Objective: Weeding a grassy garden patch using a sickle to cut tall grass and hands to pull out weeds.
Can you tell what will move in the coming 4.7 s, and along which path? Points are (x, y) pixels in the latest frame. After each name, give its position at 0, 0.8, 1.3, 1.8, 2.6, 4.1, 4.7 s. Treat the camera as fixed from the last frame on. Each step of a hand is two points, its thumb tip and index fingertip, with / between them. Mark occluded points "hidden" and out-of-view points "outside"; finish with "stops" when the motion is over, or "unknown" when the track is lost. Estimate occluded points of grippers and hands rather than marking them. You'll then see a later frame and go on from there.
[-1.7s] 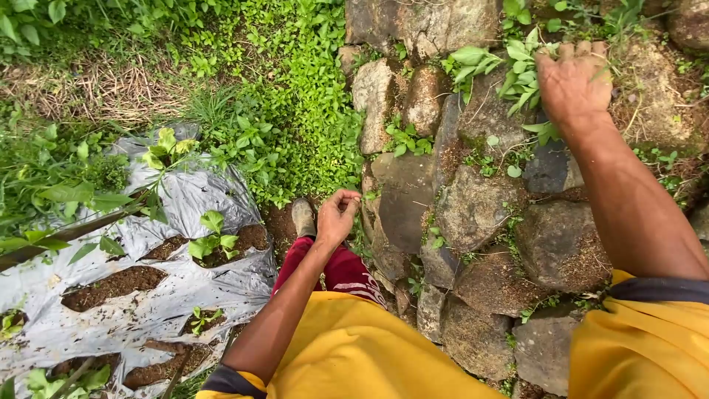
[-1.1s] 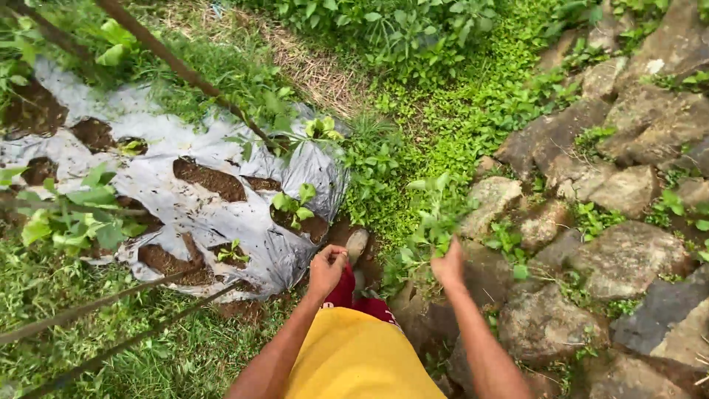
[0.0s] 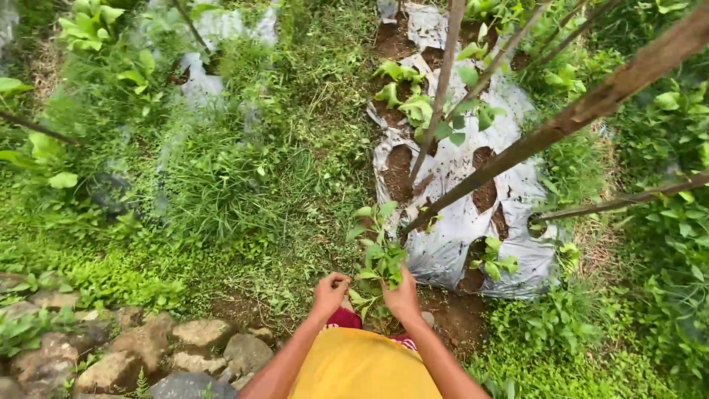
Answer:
bunch of leafy weeds: (380, 253) (326, 156) (312, 158) hidden hidden hidden hidden
left hand: (345, 283)/(351, 281) (273, 379)/(277, 375) (283, 384)/(284, 380) (274, 343)/(274, 338) outside outside outside
right hand: (383, 288)/(398, 262) (324, 173)/(340, 166) (317, 169)/(333, 165) (314, 196)/(315, 195) (249, 389)/(251, 377) unknown

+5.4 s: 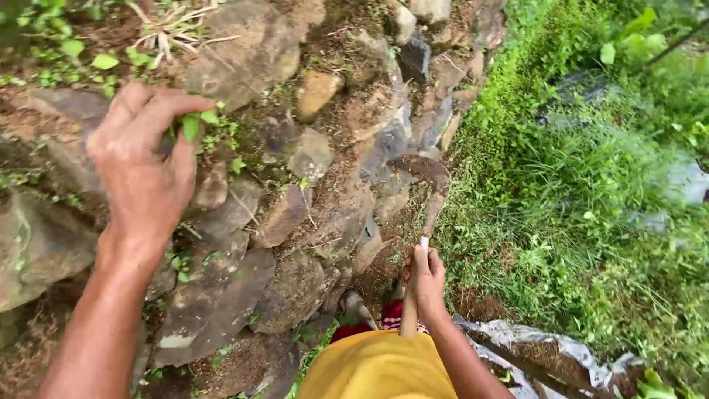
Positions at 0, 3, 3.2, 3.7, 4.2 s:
sickle with wooden handle: (428, 229) (510, 313) (544, 310) (629, 312) (595, 305)
left hand: (191, 108)/(199, 102) (576, 132)/(578, 131) (604, 160)/(602, 158) (547, 216)/(543, 219) (545, 247)/(548, 246)
right hand: (417, 248)/(413, 257) (573, 276)/(573, 278) (618, 278)/(620, 282) (687, 282)/(676, 283) (600, 286)/(592, 292)

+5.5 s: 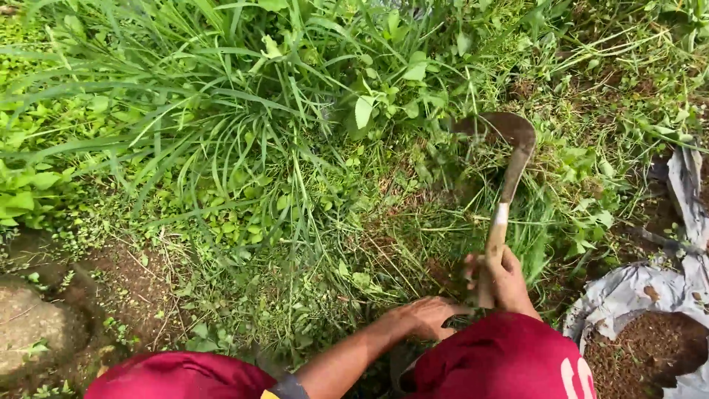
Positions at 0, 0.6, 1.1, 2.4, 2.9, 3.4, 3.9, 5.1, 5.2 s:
sickle with wooden handle: (506, 199) (467, 185) (422, 170) (485, 144) (477, 132) (444, 161) (451, 161) (475, 162) (481, 156)
left hand: (462, 335)/(476, 316) (383, 247)/(387, 246) (388, 232)/(395, 222) (377, 128)/(388, 122) (377, 146)/(374, 142) (391, 146)/(383, 146) (372, 160)/(370, 152) (404, 120)/(428, 93) (387, 130)/(391, 118)
right hand: (481, 250)/(478, 248) (437, 212)/(443, 206) (421, 197)/(423, 196) (451, 171)/(452, 172) (444, 167)/(444, 171) (435, 190)/(444, 194) (438, 188)/(439, 189) (449, 191)/(452, 196) (452, 183)/(456, 187)

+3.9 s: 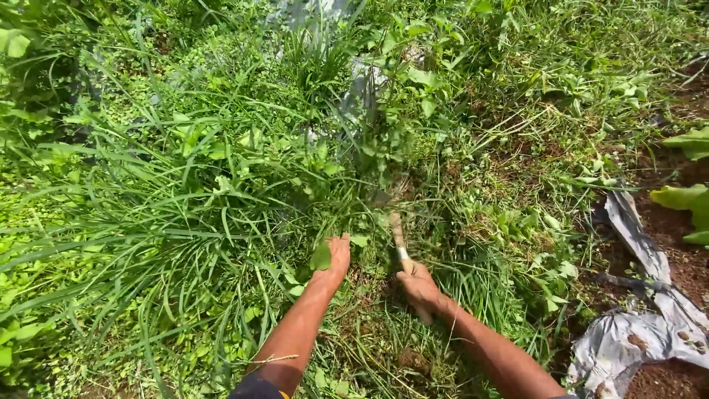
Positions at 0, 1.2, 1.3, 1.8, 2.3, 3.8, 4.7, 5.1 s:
sickle with wooden handle: (400, 244) (426, 241) (430, 234) (420, 234) (391, 243) (403, 240) (371, 266) (357, 286)
left hand: (337, 255)/(334, 247) (351, 216)/(367, 190) (339, 227)/(343, 216) (372, 275)/(362, 250) (331, 224)/(335, 205) (323, 252)/(317, 241) (308, 254)/(301, 254) (308, 257)/(303, 258)
right hand: (394, 271)/(396, 272) (409, 272)/(414, 276) (411, 263)/(415, 267) (407, 264)/(407, 266) (393, 275)/(396, 275) (385, 277)/(388, 276) (366, 311)/(369, 301) (364, 321)/(366, 307)

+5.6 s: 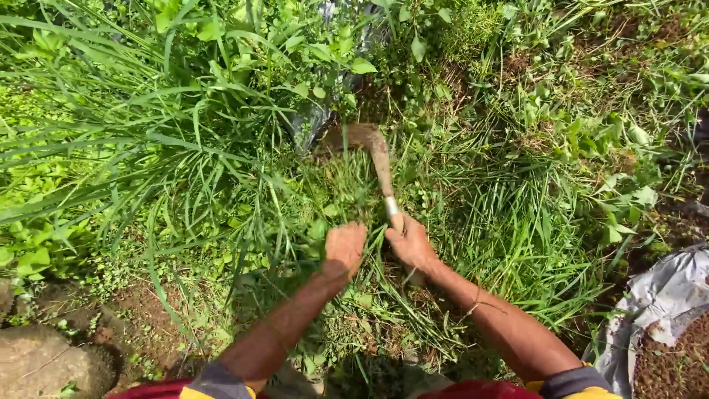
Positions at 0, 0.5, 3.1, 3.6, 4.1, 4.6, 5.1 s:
sickle with wooden handle: (388, 194) (430, 175) (515, 166) (512, 202) (503, 233) (503, 123) (499, 119)
left hand: (361, 234)/(359, 247) (363, 225)/(355, 198) unknown
right hand: (389, 236)/(395, 228) (427, 219)/(435, 217) (493, 198)/(496, 198) (493, 239)/(497, 234) (483, 265)/(490, 263) (477, 158)/(478, 158) (465, 155)/(467, 153)

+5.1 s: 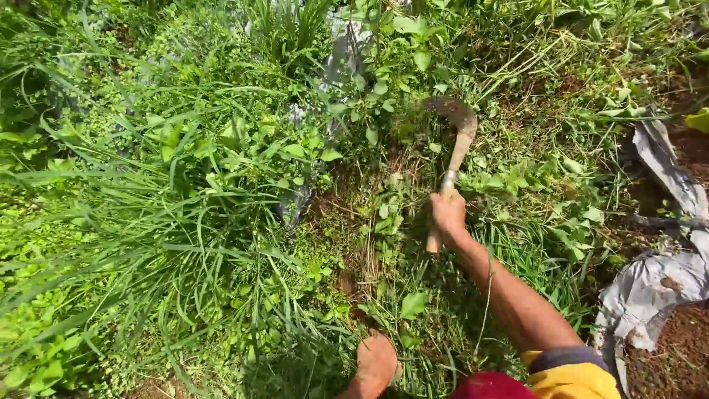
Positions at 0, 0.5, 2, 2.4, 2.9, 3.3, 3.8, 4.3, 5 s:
sickle with wooden handle: (453, 168) (426, 150) (406, 198) (404, 205) (418, 183) (414, 194) (415, 188) (376, 236) (374, 235)
left hand: (383, 351)/(375, 362) (388, 355)/(378, 363) (378, 340)/(375, 357) (386, 359)/(375, 363) (385, 359)/(376, 361) (386, 361)/(375, 360) (395, 357)/(380, 361) (388, 368)/(378, 367) (392, 368)/(379, 366)
right hand: (432, 202)/(433, 201) (404, 189)/(406, 186) (394, 225)/(396, 219) (395, 232)/(396, 229) (398, 211)/(401, 211) (406, 226)/(406, 220) (398, 221)/(398, 219) (383, 259)/(386, 256) (379, 264)/(377, 258)

